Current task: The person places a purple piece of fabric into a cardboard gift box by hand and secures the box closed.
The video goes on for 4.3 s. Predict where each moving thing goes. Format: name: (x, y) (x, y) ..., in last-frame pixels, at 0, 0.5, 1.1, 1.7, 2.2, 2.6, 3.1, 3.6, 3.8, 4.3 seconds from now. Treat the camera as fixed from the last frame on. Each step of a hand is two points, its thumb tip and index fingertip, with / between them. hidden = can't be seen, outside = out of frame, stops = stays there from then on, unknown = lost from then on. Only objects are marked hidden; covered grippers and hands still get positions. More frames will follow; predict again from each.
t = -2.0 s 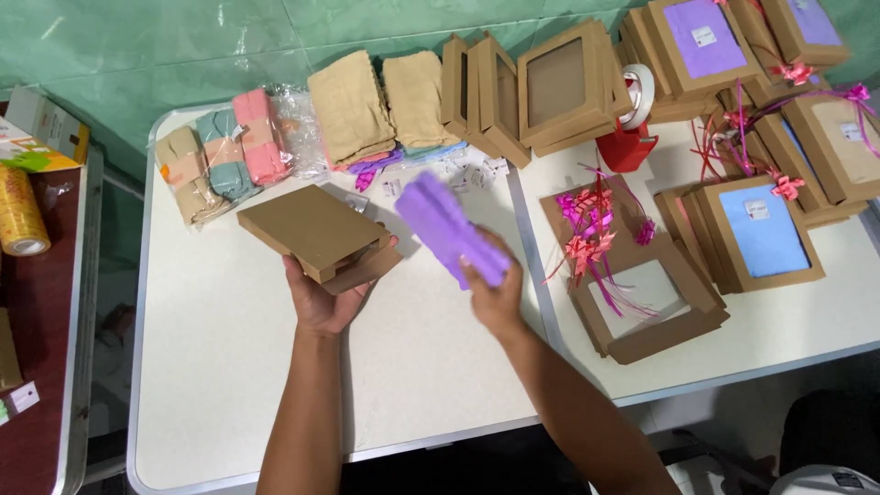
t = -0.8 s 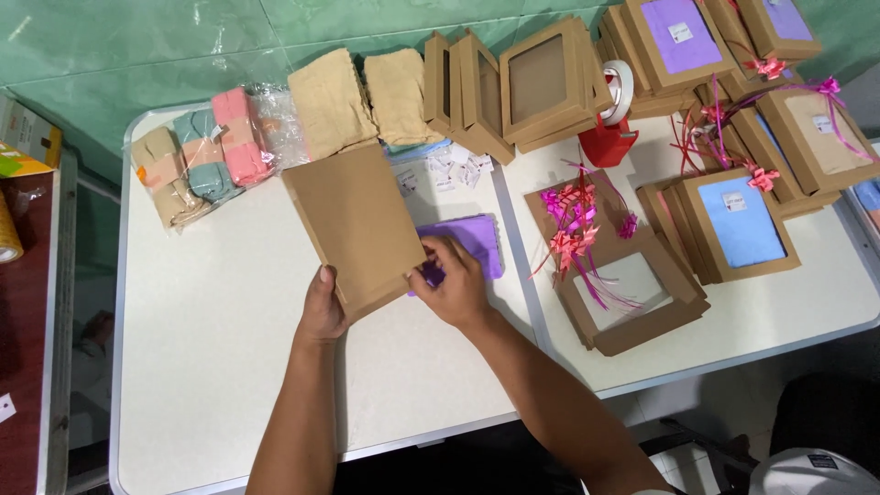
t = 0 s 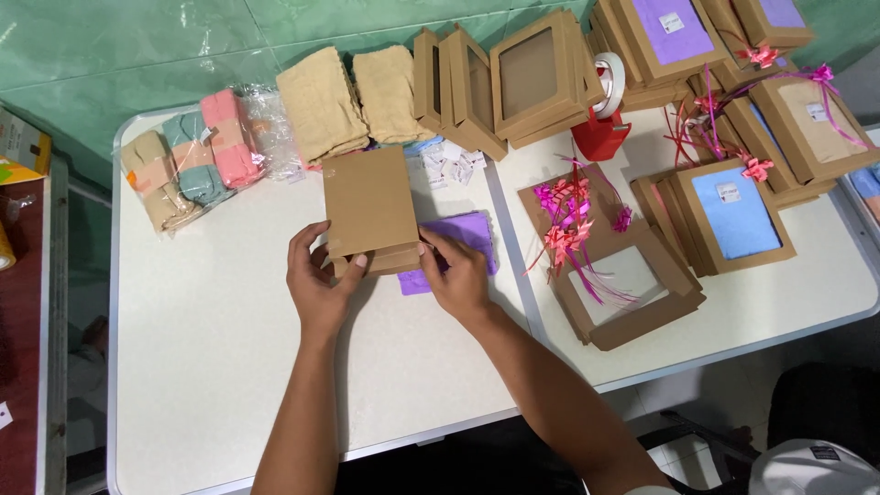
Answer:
brown cardboard gift box with window: (371, 209) (378, 207) (365, 223) (362, 222) (357, 224) (344, 252) (307, 248) (296, 241) (292, 241) (283, 234)
folded purple fabric: (454, 245) (454, 245) (454, 245) (454, 245) (454, 245) (454, 245) (454, 245) (431, 252) (431, 254) (426, 260)
left hand: (361, 259)/(325, 227) (334, 254)/(330, 229) (328, 270)/(307, 217) (331, 276)/(303, 221) (354, 291)/(307, 213) (356, 316)/(345, 250) (317, 303)/(330, 250) (292, 289)/(328, 232) (287, 285)/(323, 225) (278, 269)/(307, 216)
right hand: (421, 245)/(418, 229) (436, 235)/(432, 226) (435, 236)/(442, 231) (440, 234)/(440, 224) (427, 246)/(428, 229) (420, 252)/(417, 237) (418, 252)/(413, 228) (441, 240)/(471, 205) (437, 246)/(469, 205) (445, 255)/(484, 202)

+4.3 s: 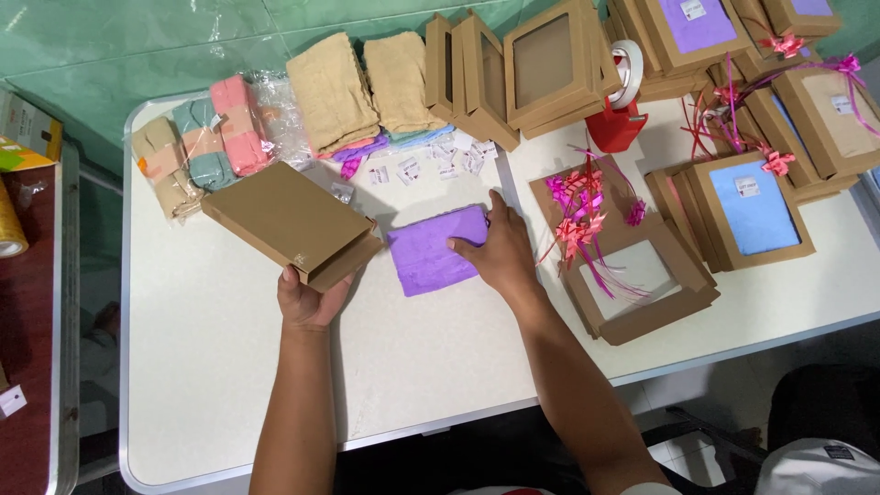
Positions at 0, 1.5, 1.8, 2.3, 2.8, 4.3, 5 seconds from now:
brown cardboard gift box with window: (291, 223) (287, 219) (289, 219) (286, 218) (288, 219) (296, 215) (316, 200)
folded purple fabric: (439, 250) (386, 266) (385, 265) (381, 262) (383, 264) (376, 282) (377, 288)
left hand: (286, 258)/(315, 205) (305, 257)/(337, 215) (308, 259)/(341, 222) (298, 255)/(326, 213) (300, 255)/(328, 215) (303, 251)/(329, 214) (318, 260)/(364, 221)
right hand: (454, 247)/(494, 193) (402, 296)/(405, 287) (400, 296)/(390, 252) (409, 288)/(388, 284) (403, 293)/(387, 285) (402, 317)/(384, 292) (397, 331)/(365, 276)

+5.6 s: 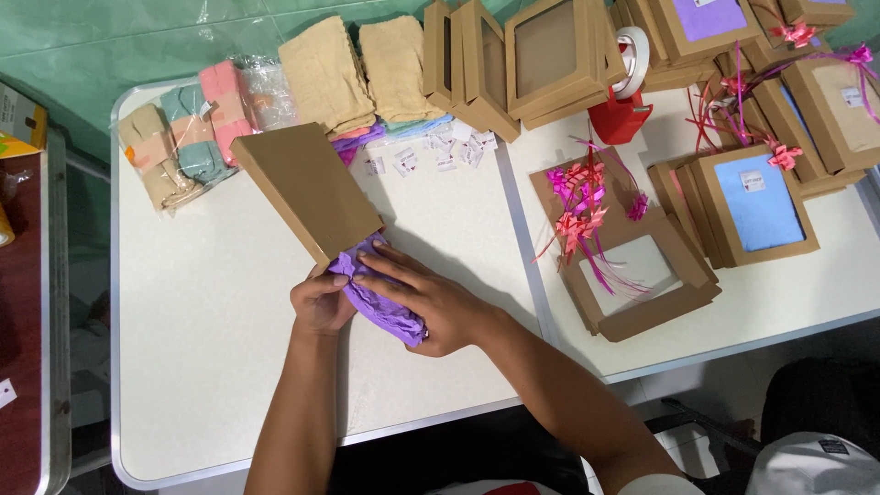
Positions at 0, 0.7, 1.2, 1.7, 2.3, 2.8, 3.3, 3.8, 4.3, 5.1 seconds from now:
brown cardboard gift box with window: (307, 191) (312, 189) (316, 189) (323, 192) (321, 189) (327, 197) (311, 191) (300, 187) (304, 182) (304, 173)
folded purple fabric: (374, 290) (376, 294) (377, 295) (378, 298) (375, 296) (377, 302) (373, 282) (374, 256) (376, 249) (377, 246)
left hand: (345, 282)/(354, 217) (326, 252)/(368, 234) (288, 266)/(370, 227) (299, 237)/(359, 213) (294, 235)/(349, 209) (308, 241)/(356, 214) (303, 247)/(342, 216) (308, 234)/(348, 214) (363, 245)/(351, 211) (344, 232)/(328, 234)
right hand: (402, 334)/(360, 281) (409, 345)/(352, 287) (406, 345)/(354, 284) (408, 348)/(350, 289) (406, 349)/(349, 290) (406, 353)/(345, 301) (388, 323)/(362, 271) (405, 276)/(382, 256) (410, 267)/(388, 249) (404, 266)/(385, 248)

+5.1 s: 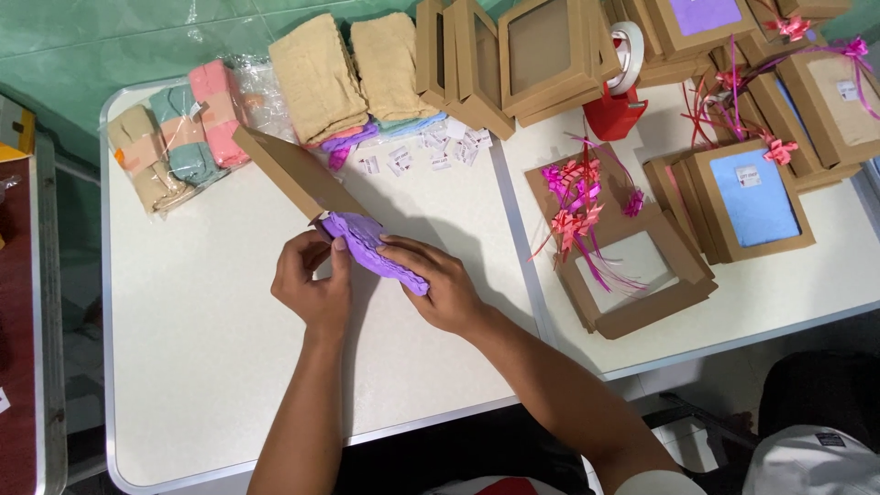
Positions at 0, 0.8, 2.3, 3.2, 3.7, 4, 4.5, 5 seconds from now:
brown cardboard gift box with window: (296, 176) (299, 171) (346, 214) (345, 209) (344, 205) (321, 222) (321, 235) (324, 241)
folded purple fabric: (371, 249) (381, 242) (428, 297) (417, 292) (419, 293) (411, 300) (406, 317) (391, 302)
left hand: (338, 236)/(321, 238) (364, 236)/(339, 231) (401, 259)/(402, 256) (354, 240)/(285, 215) (360, 234)/(286, 191) (277, 249)/(297, 208) (259, 273)/(319, 202) (301, 274)/(327, 217)
right hand: (399, 269)/(379, 251) (404, 261)/(389, 239) (415, 276)/(401, 258) (405, 253)/(409, 249) (411, 261)/(404, 243) (409, 271)/(402, 257) (398, 291)/(389, 269) (403, 279)/(399, 257)

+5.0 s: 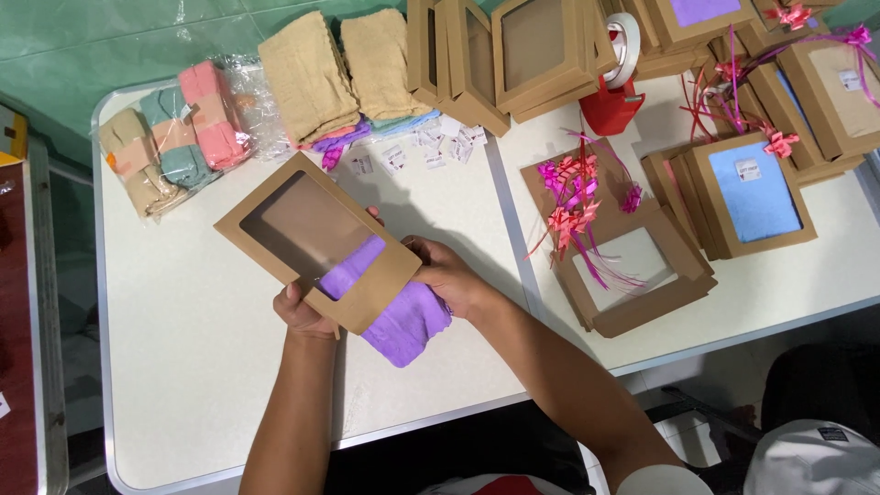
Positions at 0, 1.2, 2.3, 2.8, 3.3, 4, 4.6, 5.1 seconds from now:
brown cardboard gift box with window: (316, 242) (304, 234) (302, 232) (308, 233) (321, 232) (320, 234) (326, 233) (346, 232)
folded purple fabric: (386, 301) (370, 276) (350, 252) (337, 238) (333, 231) (331, 229) (334, 229) (342, 228)
left hand: (293, 275)/(319, 217) (284, 259)/(301, 202) (298, 254)/(319, 197) (305, 257)/(317, 205) (327, 262)/(332, 207) (329, 266)/(333, 216) (342, 274)/(343, 217) (371, 293)/(364, 233)
right hand: (398, 278)/(395, 256) (406, 281)/(392, 222) (384, 271)/(386, 262) (391, 260)/(382, 252) (392, 265)/(388, 260) (397, 258)/(392, 244) (405, 258)/(404, 230) (409, 261)/(413, 249)

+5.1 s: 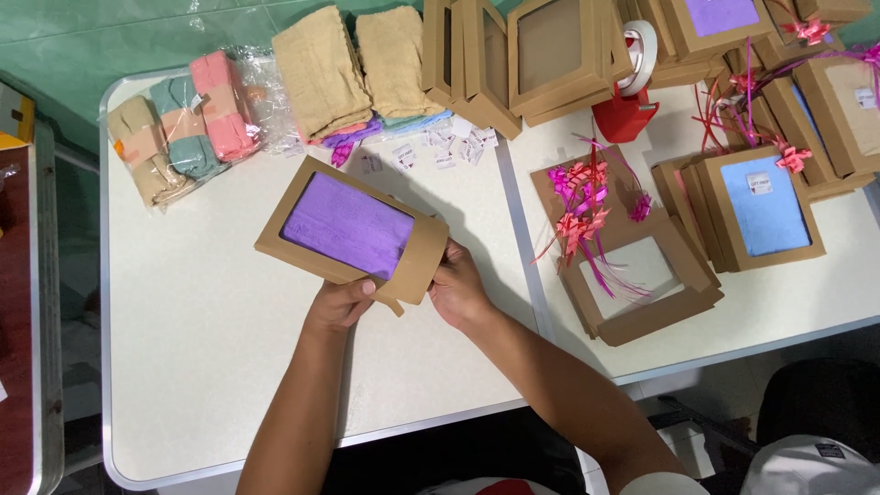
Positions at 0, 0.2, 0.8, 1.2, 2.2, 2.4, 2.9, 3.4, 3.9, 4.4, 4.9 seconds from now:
brown cardboard gift box with window: (352, 230) (355, 230) (352, 231) (340, 227) (402, 201) (400, 201) (396, 205) (354, 207) (297, 182) (312, 187) (327, 197)
folded purple fabric: (348, 226) (352, 227) (348, 228) (332, 223) (392, 201) (390, 201) (385, 205) (341, 207) (287, 189) (302, 193) (316, 201)
small white paper label: hidden hidden hidden hidden hidden hidden hidden hidden hidden (464, 166) (451, 206)
left hand: (375, 292)/(370, 231) (383, 298)/(378, 235) (376, 293)/(372, 232) (376, 277)/(359, 223) (324, 223)/(322, 207) (322, 225)/(321, 208) (335, 226)/(320, 205) (283, 223)/(278, 217) (241, 231)/(239, 224) (253, 228)/(248, 223) (260, 228)/(256, 218)
right hand: (414, 261)/(418, 249) (411, 263)/(414, 256) (406, 256)/(409, 246) (437, 219)/(410, 225) (426, 227)/(442, 195) (421, 227)/(437, 196) (434, 214)/(444, 190) (455, 203)/(433, 201) (431, 210)/(457, 174) (439, 206)/(460, 170) (444, 214)/(450, 194)

